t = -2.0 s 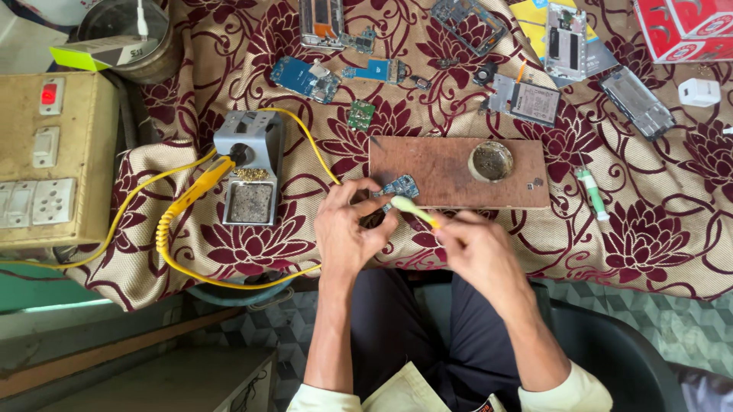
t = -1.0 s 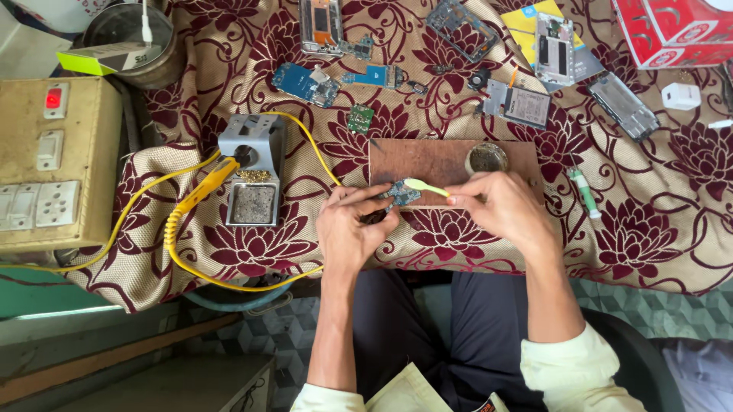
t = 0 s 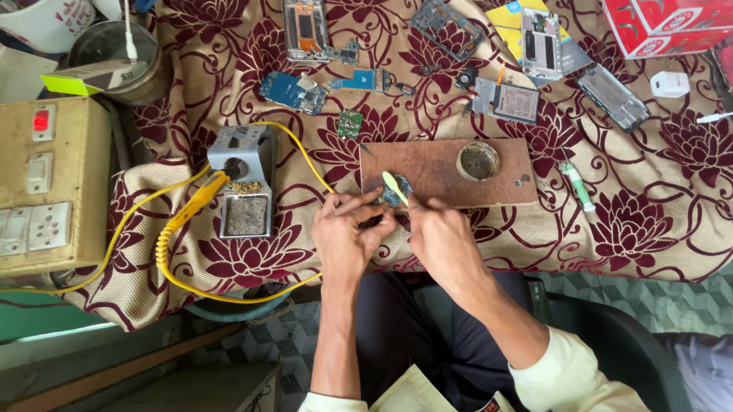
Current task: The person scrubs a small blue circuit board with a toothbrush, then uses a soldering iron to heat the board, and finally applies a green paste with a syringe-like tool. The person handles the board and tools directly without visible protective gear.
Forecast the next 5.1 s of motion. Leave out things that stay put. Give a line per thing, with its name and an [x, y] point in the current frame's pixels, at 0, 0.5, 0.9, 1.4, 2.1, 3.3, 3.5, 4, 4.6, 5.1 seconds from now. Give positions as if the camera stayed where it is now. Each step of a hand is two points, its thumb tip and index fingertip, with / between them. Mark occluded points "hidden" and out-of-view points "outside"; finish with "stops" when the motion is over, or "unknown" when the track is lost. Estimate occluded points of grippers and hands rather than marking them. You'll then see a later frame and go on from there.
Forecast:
yellow-green toothbrush: [411, 208] [413, 211] [413, 209] [415, 209] [432, 212] [447, 226] [442, 213] [434, 208] [437, 226] [422, 234]
right hand: [420, 218]/[413, 202] [422, 221]/[415, 208] [420, 221]/[416, 213] [423, 220]/[414, 211] [427, 207]/[430, 205] [441, 225]/[444, 230] [436, 213]/[437, 215] [431, 209]/[431, 209] [429, 223]/[430, 225] [421, 236]/[420, 225]

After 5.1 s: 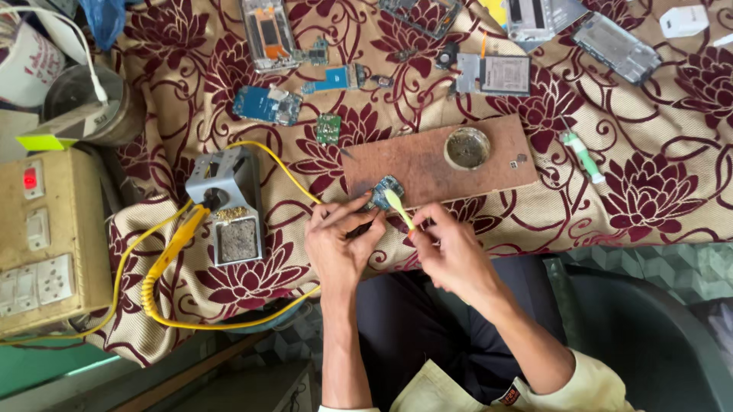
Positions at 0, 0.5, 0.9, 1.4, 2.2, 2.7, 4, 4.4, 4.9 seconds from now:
yellow-green toothbrush: [417, 232] [419, 221] [425, 234] [412, 222] [405, 216] [404, 203] [421, 232] [414, 225] [409, 221]
right hand: [415, 235]/[414, 223] [417, 225]/[420, 225] [423, 236]/[427, 233] [410, 222]/[412, 223] [403, 218]/[403, 219] [397, 200]/[409, 195] [424, 239]/[424, 236] [414, 229]/[415, 228] [409, 227]/[412, 224]

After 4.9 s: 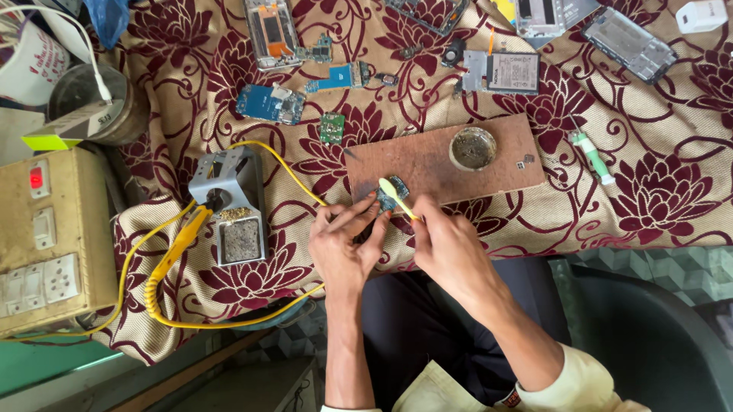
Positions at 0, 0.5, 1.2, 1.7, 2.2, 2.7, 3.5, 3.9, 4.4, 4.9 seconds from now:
yellow-green toothbrush: [417, 220] [432, 222] [412, 224] [423, 233] [427, 218] [438, 225] [429, 235] [414, 222] [424, 231] [433, 200]
right hand: [417, 226]/[420, 223] [432, 226]/[428, 219] [412, 226]/[412, 221] [424, 237]/[423, 235] [425, 222]/[422, 221] [438, 231]/[435, 225] [429, 240]/[430, 233] [410, 224]/[412, 218] [434, 239]/[430, 238] [439, 201]/[428, 198]

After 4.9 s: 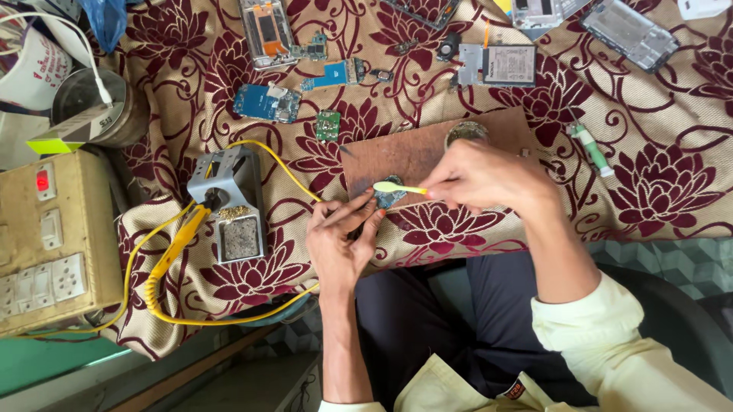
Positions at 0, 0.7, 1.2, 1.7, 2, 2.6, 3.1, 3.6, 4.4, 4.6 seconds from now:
yellow-green toothbrush: [428, 191] [440, 188] [432, 192] [410, 218] [420, 226] [445, 223] [442, 202] [442, 202] [424, 214] [421, 230]
right hand: [434, 192]/[424, 189] [449, 197]/[433, 190] [442, 198]/[425, 192] [416, 227]/[413, 224] [424, 233]/[420, 222] [439, 217]/[434, 220] [437, 202]/[448, 201] [439, 205]/[444, 205] [421, 216]/[418, 209] [415, 229]/[414, 223]

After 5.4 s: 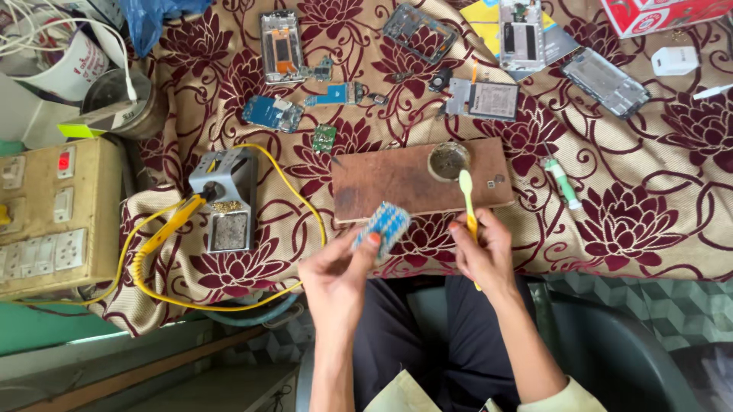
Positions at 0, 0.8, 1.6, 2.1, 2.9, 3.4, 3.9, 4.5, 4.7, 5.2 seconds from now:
small blue circuit board: [383, 228] [360, 197] [359, 193] [359, 192] [364, 188] [366, 191] [367, 196] [363, 183] stops
yellow-green toothbrush: [472, 224] [438, 230] [401, 204] [396, 206] [418, 202] [423, 175] [398, 180] [389, 220] [391, 201] [406, 203]
left hand: [371, 238]/[368, 225] [350, 210]/[339, 201] [366, 209]/[348, 192] [365, 208]/[347, 190] [368, 210]/[348, 189] [367, 211]/[353, 188] [367, 211]/[354, 193] [363, 209]/[346, 185] stops
right hand: [455, 227]/[457, 228] [438, 240]/[435, 216] [411, 226]/[405, 224] [404, 229]/[395, 218] [427, 230]/[415, 207] [391, 191]/[412, 179] [375, 181]/[382, 171] [398, 216]/[383, 202] [404, 203]/[385, 193] [415, 205]/[404, 197]

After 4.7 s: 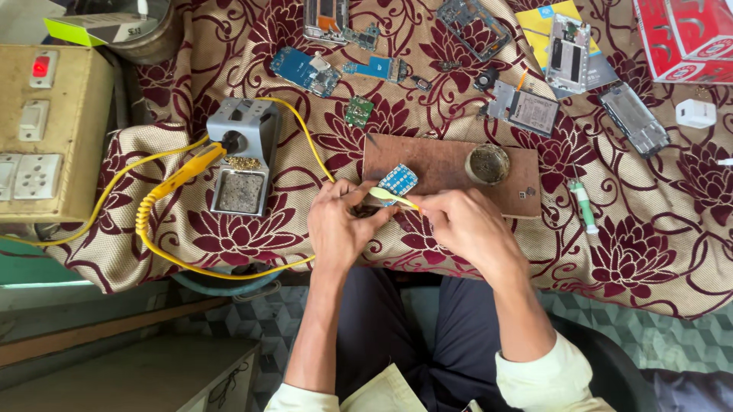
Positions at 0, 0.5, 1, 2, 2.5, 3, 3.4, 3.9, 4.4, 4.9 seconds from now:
small blue circuit board: [395, 183] [396, 186] [393, 187] [443, 88] [445, 39] [300, 114] [305, 121] [302, 124] [305, 116] [305, 116]
yellow-green toothbrush: [420, 208] [429, 213] [456, 209] [462, 206] [458, 200] [461, 203] stops
left hand: [392, 211]/[376, 184] [390, 210]/[374, 185] [388, 209]/[369, 187] [432, 104]/[437, 99] [438, 77]/[448, 75] [295, 138]/[304, 134] [298, 139]/[292, 134] [316, 142]/[286, 132] [340, 113]/[323, 80] [427, 41]/[447, 11]
right hand: [434, 213]/[415, 199] [439, 216]/[427, 206] [460, 215]/[456, 201] [469, 211]/[450, 224] [467, 204]/[447, 222] [468, 202]/[447, 218] unknown

